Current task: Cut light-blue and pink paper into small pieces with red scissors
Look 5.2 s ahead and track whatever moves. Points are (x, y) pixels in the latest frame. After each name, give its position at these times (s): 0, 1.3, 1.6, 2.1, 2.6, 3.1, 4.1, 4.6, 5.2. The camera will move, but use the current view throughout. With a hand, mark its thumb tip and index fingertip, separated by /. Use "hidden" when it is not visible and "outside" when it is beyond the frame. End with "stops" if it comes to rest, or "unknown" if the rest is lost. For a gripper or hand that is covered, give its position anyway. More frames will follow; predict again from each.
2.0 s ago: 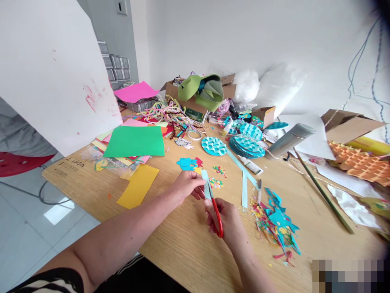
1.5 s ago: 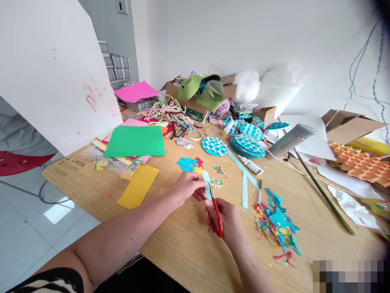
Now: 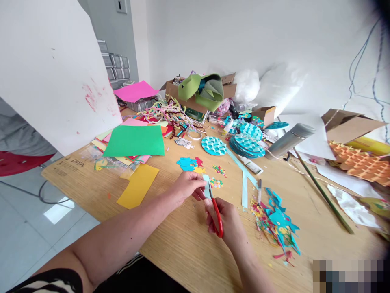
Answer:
right hand: (201, 199)/(207, 212) (202, 198)/(207, 211) (202, 199)/(206, 212) (203, 199)/(207, 211) (203, 199)/(209, 213) (202, 199)/(210, 212) (203, 198)/(208, 211) (202, 198)/(209, 211) (206, 198)/(217, 210)

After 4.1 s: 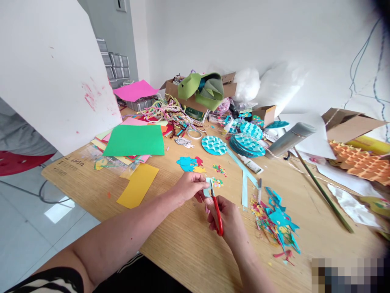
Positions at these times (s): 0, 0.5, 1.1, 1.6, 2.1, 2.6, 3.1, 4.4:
red-handled scissors: (217, 206) (217, 206) (221, 206) (225, 208) (227, 210) (242, 198) (253, 196) (267, 198)
light-blue paper strip: (208, 187) (208, 187) (207, 187) (206, 186) (206, 190) (207, 192) (212, 203) (206, 210)
thin light-blue paper sliver: hidden hidden hidden hidden hidden (227, 195) (222, 193) (214, 202)
left hand: (211, 185)/(208, 188) (213, 186)/(208, 190) (209, 183)/(206, 186) (206, 177)/(203, 179) (204, 175)/(202, 177) (205, 176)/(202, 179) (214, 191)/(210, 193) (209, 195)/(207, 199)
right hand: (203, 197)/(208, 210) (202, 198)/(209, 210) (206, 198)/(217, 209) (217, 202)/(225, 205) (212, 203)/(221, 191) (238, 197)/(227, 183) (265, 186)/(232, 182) (252, 188)/(245, 192)

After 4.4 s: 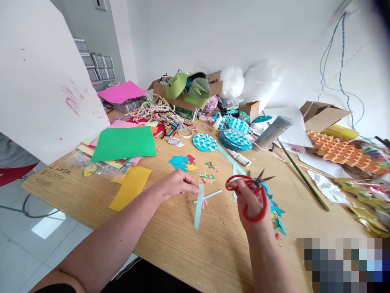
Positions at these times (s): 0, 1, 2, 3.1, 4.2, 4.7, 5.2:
red-handled scissors: (253, 188) (222, 196) (211, 211) (209, 210) stops
light-blue paper strip: (199, 205) (200, 178) (191, 169) stops
left hand: (201, 191)/(200, 195) (204, 181)/(200, 184) (193, 169)/(190, 169) stops
right hand: (239, 181)/(234, 185) (205, 193)/(209, 203) (194, 204)/(203, 219) (193, 202)/(202, 216) stops

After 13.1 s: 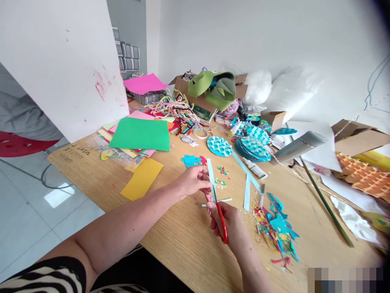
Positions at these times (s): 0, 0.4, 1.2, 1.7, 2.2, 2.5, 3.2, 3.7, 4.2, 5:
light-blue paper strip: (211, 178) (212, 180) (213, 183) (213, 184) (212, 184) (213, 186) stops
right hand: (205, 201)/(210, 217) (205, 203)/(210, 218) (202, 205)/(209, 216) stops

